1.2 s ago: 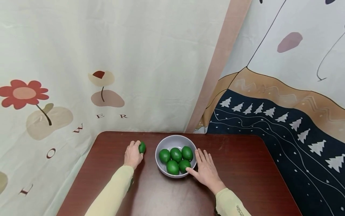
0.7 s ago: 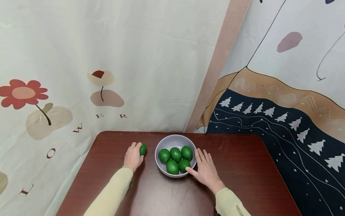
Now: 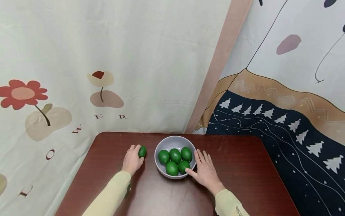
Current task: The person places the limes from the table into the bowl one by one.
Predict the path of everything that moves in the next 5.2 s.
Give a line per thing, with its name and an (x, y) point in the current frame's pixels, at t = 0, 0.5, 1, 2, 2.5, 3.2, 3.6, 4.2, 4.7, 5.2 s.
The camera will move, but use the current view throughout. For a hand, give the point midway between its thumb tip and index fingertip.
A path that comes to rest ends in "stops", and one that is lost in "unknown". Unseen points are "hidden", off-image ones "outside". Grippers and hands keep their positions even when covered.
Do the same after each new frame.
green lime: (142, 152) (141, 152) (142, 150) (145, 146) (148, 144) (155, 144) (158, 145) (162, 146) (165, 148) (166, 147)
left hand: (137, 152) (136, 152) (137, 150) (141, 146) (144, 145) (151, 145) (154, 146) (158, 147) (161, 148) (162, 147)

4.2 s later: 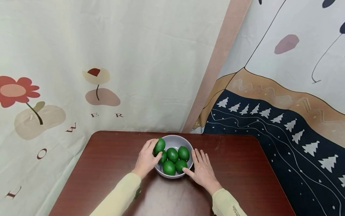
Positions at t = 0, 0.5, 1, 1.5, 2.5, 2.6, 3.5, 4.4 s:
green lime: (160, 146) (162, 147) (163, 146) (164, 145) stops
left hand: (155, 146) (158, 147) (159, 147) (160, 145) (162, 144) (162, 144) (161, 144) (156, 150)

